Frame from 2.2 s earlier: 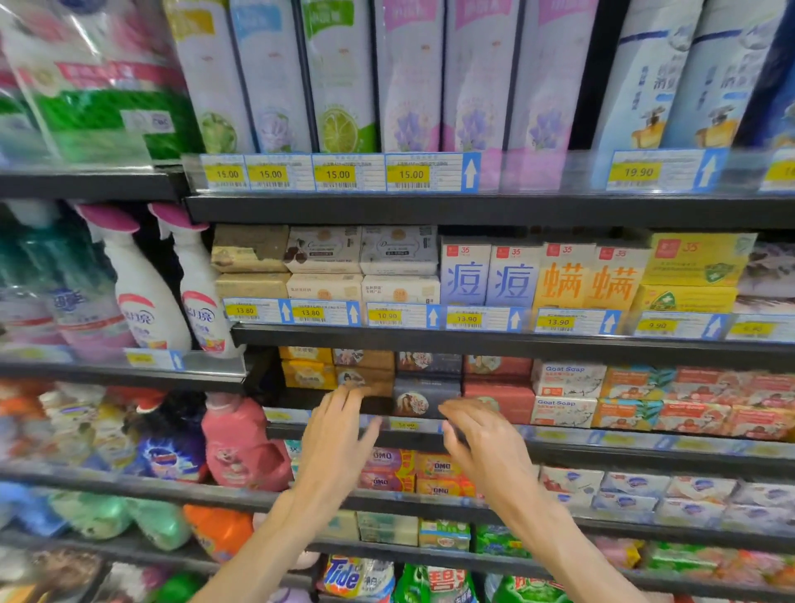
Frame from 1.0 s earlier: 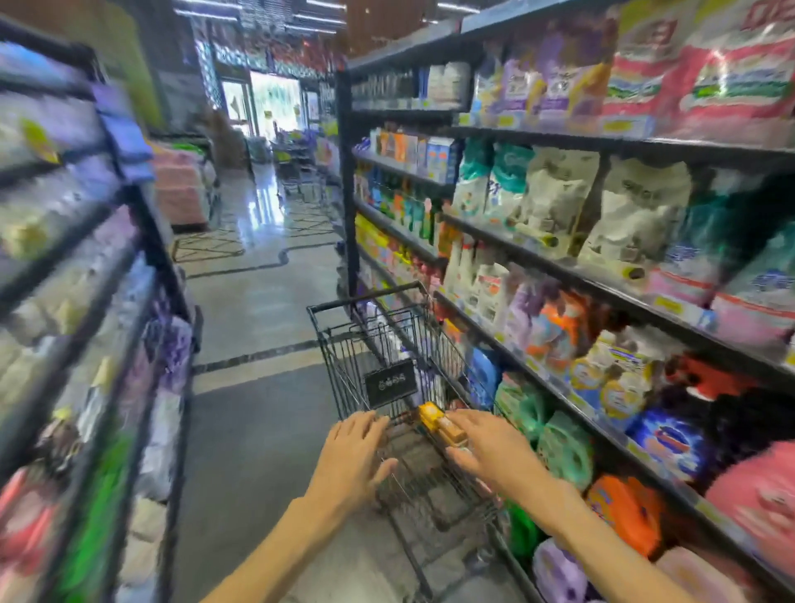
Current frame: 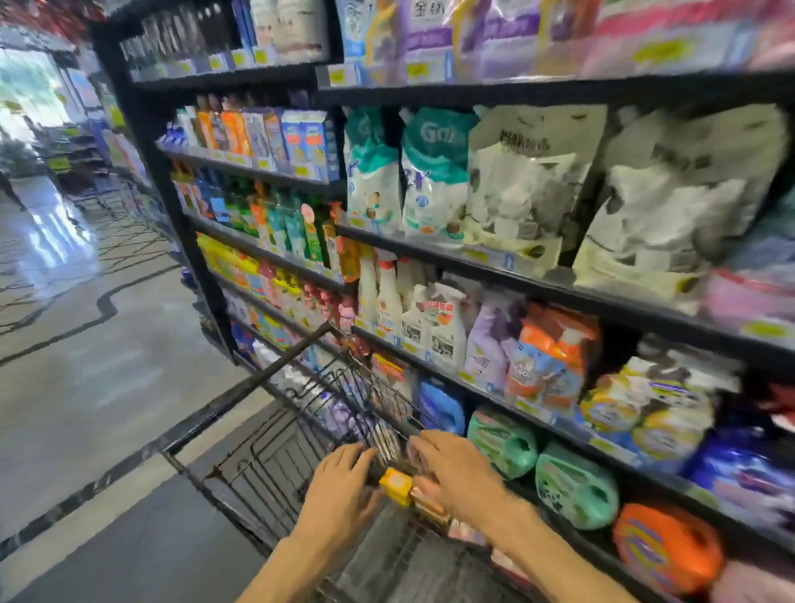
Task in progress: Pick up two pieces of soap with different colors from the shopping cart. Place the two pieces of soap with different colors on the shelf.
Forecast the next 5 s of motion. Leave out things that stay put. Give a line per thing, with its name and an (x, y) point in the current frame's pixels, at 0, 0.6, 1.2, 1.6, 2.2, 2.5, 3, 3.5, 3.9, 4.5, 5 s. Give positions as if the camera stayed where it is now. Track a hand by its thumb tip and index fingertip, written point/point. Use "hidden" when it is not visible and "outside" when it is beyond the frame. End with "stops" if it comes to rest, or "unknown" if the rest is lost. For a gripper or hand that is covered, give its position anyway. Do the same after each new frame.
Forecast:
dark blue soap box: (467, 532) (467, 532) (467, 532) (473, 541) (442, 540) (438, 538) (431, 532) (433, 515) (476, 454) outside hidden
pink-red soap box: (509, 564) (509, 564) (509, 564) (509, 564) (508, 561) (490, 567) (485, 567) (495, 562) (563, 530) outside hidden
left hand: (386, 492)/(374, 453) (442, 487)/(446, 467) (448, 522)/(462, 503) (451, 540)/(461, 516) (440, 546)/(436, 533) (435, 543)/(430, 525) (426, 539)/(425, 523) (420, 515)/(424, 500) (458, 451)/(465, 433) outside unknown
right hand: (415, 477)/(412, 433) (481, 500)/(495, 491) (477, 546)/(488, 534) (491, 548)/(502, 538) (504, 545)/(519, 549) (480, 558)/(522, 552) (486, 571)/(497, 562) (501, 577)/(512, 565) (566, 556)/(589, 538) outside unknown

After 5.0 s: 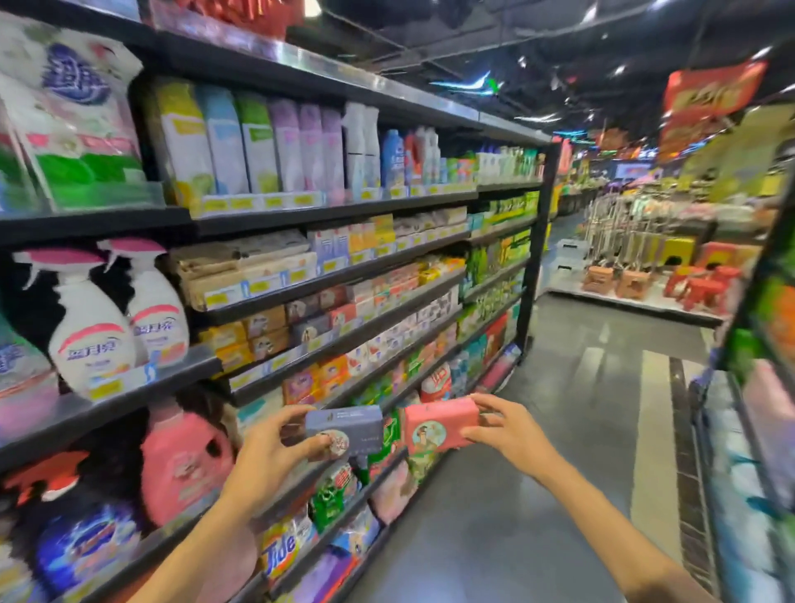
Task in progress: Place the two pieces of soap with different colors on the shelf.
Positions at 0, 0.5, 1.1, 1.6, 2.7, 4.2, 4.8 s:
dark blue soap box: (344, 433) (386, 349) (330, 316) (313, 318) (306, 316) stops
pink-red soap box: (441, 425) (447, 347) (378, 301) (362, 297) (346, 295) (349, 291) hidden
left hand: (333, 442)/(325, 417) (379, 351)/(372, 338) (330, 312)/(319, 304) (314, 309)/(298, 310) (302, 311)/(292, 313) (309, 332)/(298, 322) (256, 592)/(209, 580)
right hand: (465, 437)/(467, 404) (465, 357)/(465, 337) (391, 307)/(387, 295) (370, 300)/(365, 288) (354, 296)/(352, 282) (349, 314)/(346, 304) (264, 511)/(231, 504)

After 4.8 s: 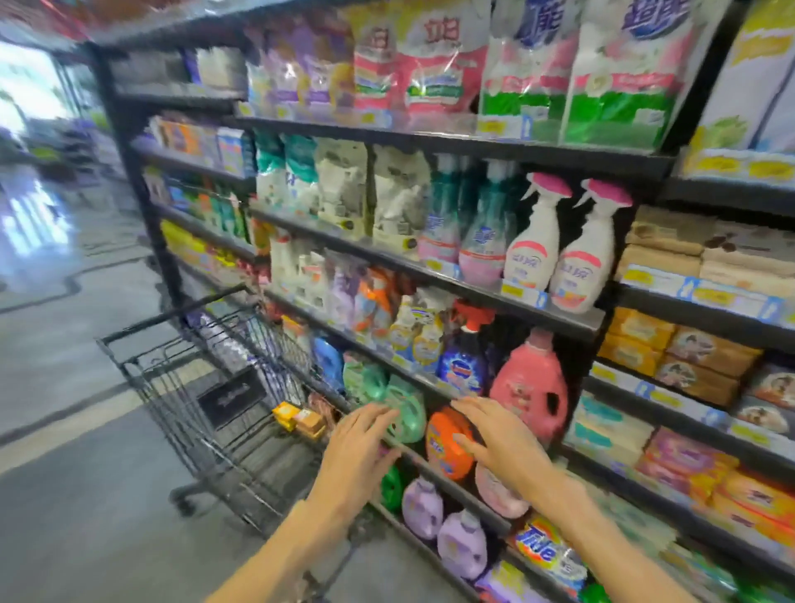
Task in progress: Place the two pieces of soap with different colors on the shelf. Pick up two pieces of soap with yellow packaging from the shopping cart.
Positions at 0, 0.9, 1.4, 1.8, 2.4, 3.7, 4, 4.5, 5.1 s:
yellow soap box: (286, 413) (286, 413) (286, 413) (286, 413) (286, 413) (265, 413) (263, 408) (266, 385) (293, 338)
tan-orange soap box with portrait: (309, 421) (309, 421) (309, 421) (309, 421) (309, 421) (305, 423) (299, 418) (301, 412) (323, 381)
left hand: (400, 456)/(398, 414) (145, 384)/(136, 354) (222, 340)/(226, 323) (247, 356)/(257, 344) (262, 406)/(277, 395) (258, 413)/(263, 407) (257, 410)/(260, 404) (260, 381)/(262, 383) (280, 335)/(291, 325)
right hand: (454, 436)/(455, 409) (171, 362)/(169, 341) (238, 330)/(247, 317) (263, 337)/(282, 335) (272, 407)/(282, 402) (297, 413)/(314, 421) (293, 412)/(308, 410) (300, 407)/(308, 401) (304, 385)/(322, 377)

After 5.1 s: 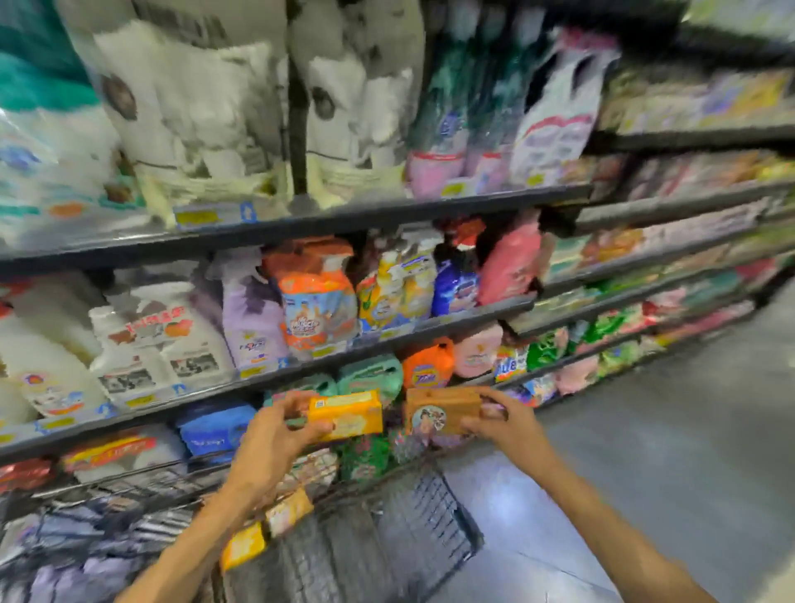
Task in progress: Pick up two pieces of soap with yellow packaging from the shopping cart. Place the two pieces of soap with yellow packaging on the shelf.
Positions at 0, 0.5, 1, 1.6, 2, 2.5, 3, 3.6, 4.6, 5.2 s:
yellow soap box: (345, 415) (626, 357) outside (721, 210) (645, 184) (618, 185) (597, 195) stops
tan-orange soap box with portrait: (443, 412) (746, 389) outside (786, 226) (674, 197) (648, 187) (636, 188) (634, 189) (634, 187) (623, 192)
left hand: (333, 433)/(322, 405) (614, 364)/(596, 333) outside (712, 217)/(710, 200) (641, 187)/(633, 173) (608, 190)/(609, 177) (593, 196)/(580, 191) (593, 188)/(569, 207) (621, 215)/(602, 203) (610, 222)/(599, 206)
right hand: (470, 431)/(470, 402) (778, 425)/(793, 392) outside outside (692, 203)/(686, 189) (664, 191)/(662, 177) (654, 191)/(648, 179) (652, 191)/(647, 177) (652, 188)/(645, 176) (635, 194)/(640, 180)

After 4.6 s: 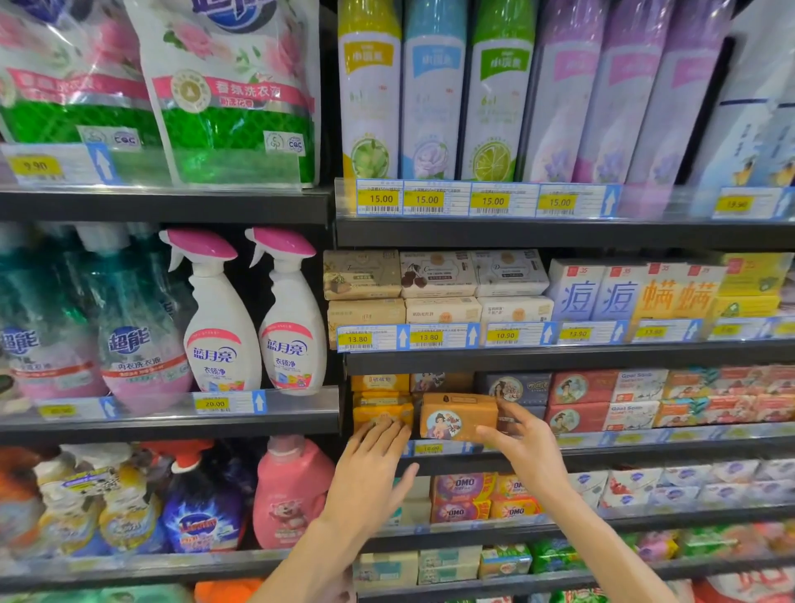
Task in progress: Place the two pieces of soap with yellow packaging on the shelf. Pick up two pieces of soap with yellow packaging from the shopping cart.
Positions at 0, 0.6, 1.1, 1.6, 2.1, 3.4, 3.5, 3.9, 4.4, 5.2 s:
right hand: (478, 428)/(492, 399) (466, 429)/(481, 405) (456, 452)/(456, 434) (431, 449)/(434, 436) (439, 450)/(439, 435) unknown

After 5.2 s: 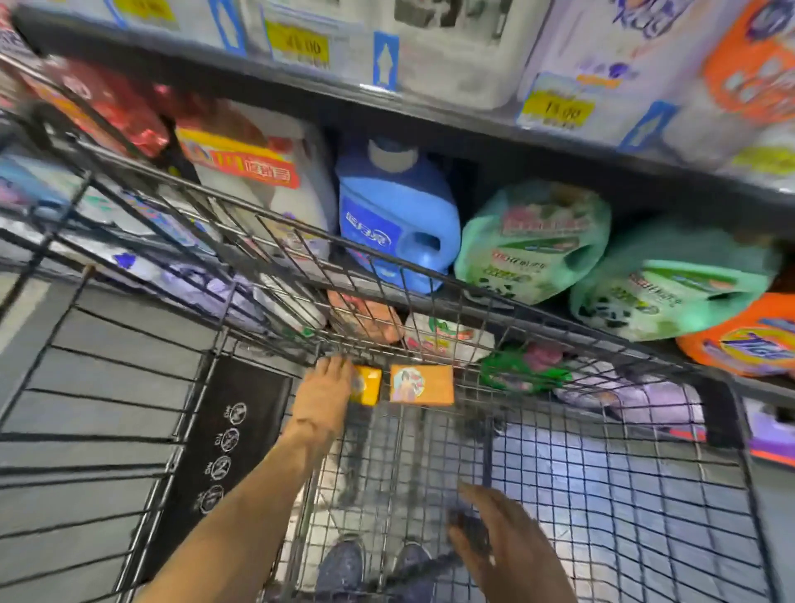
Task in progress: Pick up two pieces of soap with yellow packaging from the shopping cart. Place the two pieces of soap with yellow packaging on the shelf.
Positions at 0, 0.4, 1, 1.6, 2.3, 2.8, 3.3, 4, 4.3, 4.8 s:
yellow soap box: (360, 385) (359, 407) (347, 421) (351, 421) hidden hidden hidden hidden hidden hidden
tan-orange soap box with portrait: (421, 384) (421, 384) (421, 385) (445, 421) hidden hidden hidden hidden hidden hidden
left hand: (332, 392)/(346, 355) (325, 428)/(334, 392) (348, 433)/(335, 409) (340, 452)/(326, 416) unknown
right hand: (445, 523)/(449, 493) (438, 470)/(448, 432) (415, 382)/(458, 377) (457, 441)/(474, 424) unknown

